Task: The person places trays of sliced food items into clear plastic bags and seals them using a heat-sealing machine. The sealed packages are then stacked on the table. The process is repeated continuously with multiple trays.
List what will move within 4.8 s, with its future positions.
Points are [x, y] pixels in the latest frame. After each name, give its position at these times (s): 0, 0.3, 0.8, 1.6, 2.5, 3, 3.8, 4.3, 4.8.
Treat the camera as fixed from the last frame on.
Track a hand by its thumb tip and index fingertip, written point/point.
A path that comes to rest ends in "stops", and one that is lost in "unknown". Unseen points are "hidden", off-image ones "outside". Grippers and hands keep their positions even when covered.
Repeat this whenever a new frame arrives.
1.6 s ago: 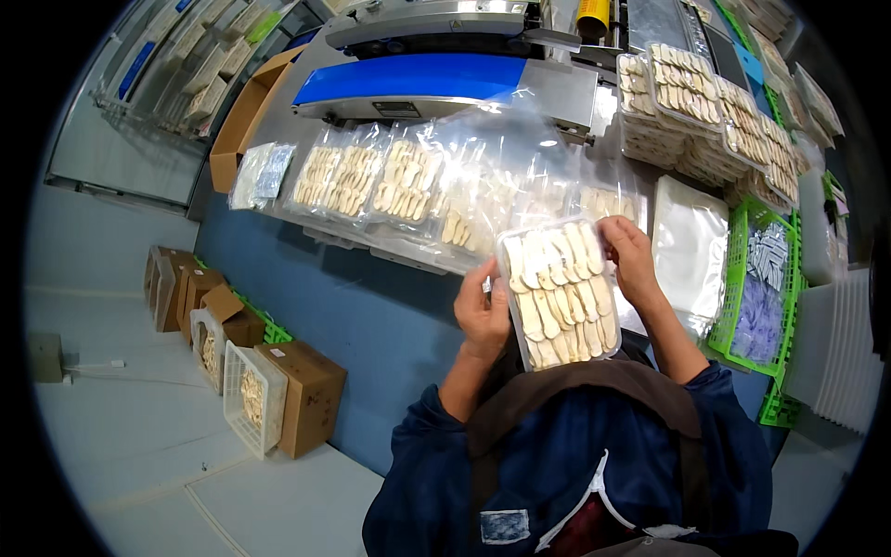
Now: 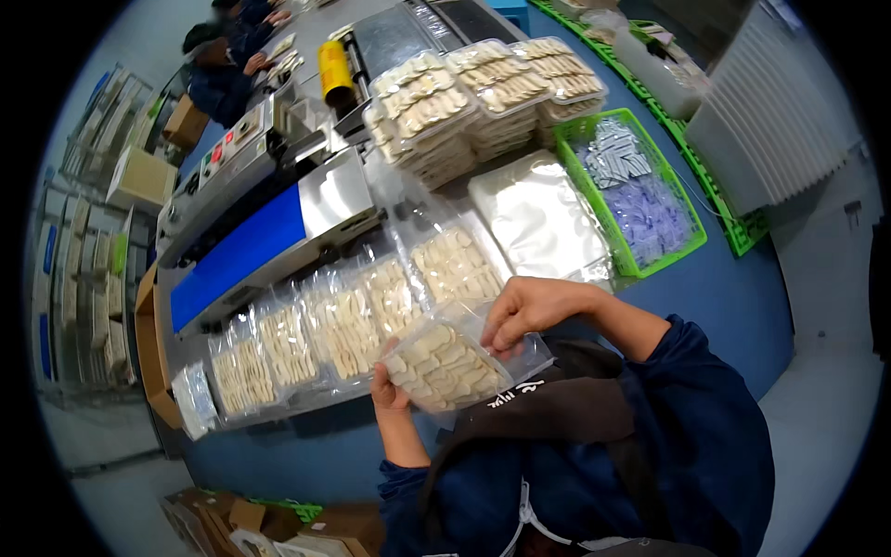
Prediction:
clear tray of pale slices: [443, 369] [479, 340] [497, 286] [491, 311] [430, 302] [425, 279] stops
clear plastic bag: [459, 365] [491, 339] [504, 283] [502, 304] [431, 294] [423, 271] stops
clear tray of pale slices: [422, 97] [422, 97] [422, 97] [422, 97] [422, 97] [422, 97] [422, 97] [436, 95] [440, 357]
clear plastic bag: [539, 220] [539, 220] [539, 220] [539, 220] [539, 220] [545, 224] [414, 254] [353, 309] [350, 309]
left hand: [376, 367]/[398, 333] [419, 348]/[443, 321] [436, 307]/[460, 283] [446, 327]/[463, 309] [425, 334]/[437, 318] [448, 311]/[420, 291] [386, 334]/[368, 326] [350, 377]/[339, 374] [354, 347]/[358, 352]
right hand: [502, 347]/[495, 346] [658, 213]/[658, 212] [652, 194]/[656, 201] [619, 178]/[626, 168] [529, 214]/[529, 207] [573, 262]/[576, 258] [450, 307]/[440, 296] [469, 68]/[477, 70] [406, 276]/[417, 279]

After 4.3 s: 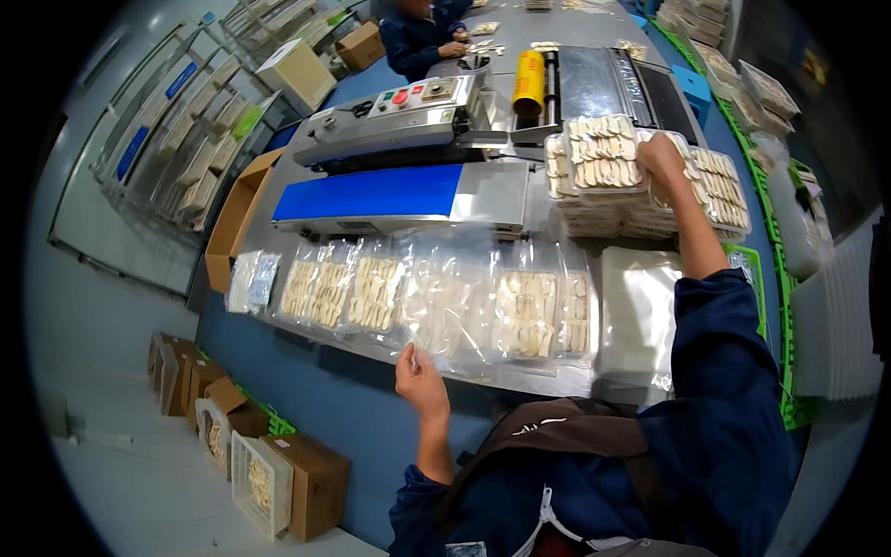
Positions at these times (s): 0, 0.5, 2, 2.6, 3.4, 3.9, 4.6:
clear tray of pale slices: [604, 153] [507, 379] [458, 313] [496, 394] [591, 352] [586, 361] [568, 342]
clear plastic bag: [451, 299] [452, 297] [460, 309] [511, 396] [597, 351] [595, 363] [577, 339]
left hand: [417, 354]/[409, 346] [436, 332]/[437, 337] [488, 353]/[492, 356] [442, 363]/[471, 346] [543, 344]/[572, 328] [548, 345]/[572, 336] [524, 341]/[549, 335]
right hand: [643, 145]/[648, 148] [519, 300]/[525, 307] [498, 324]/[489, 341] [566, 391]/[555, 387] [670, 345]/[670, 342] [710, 305]/[720, 294] [617, 313]/[610, 313]

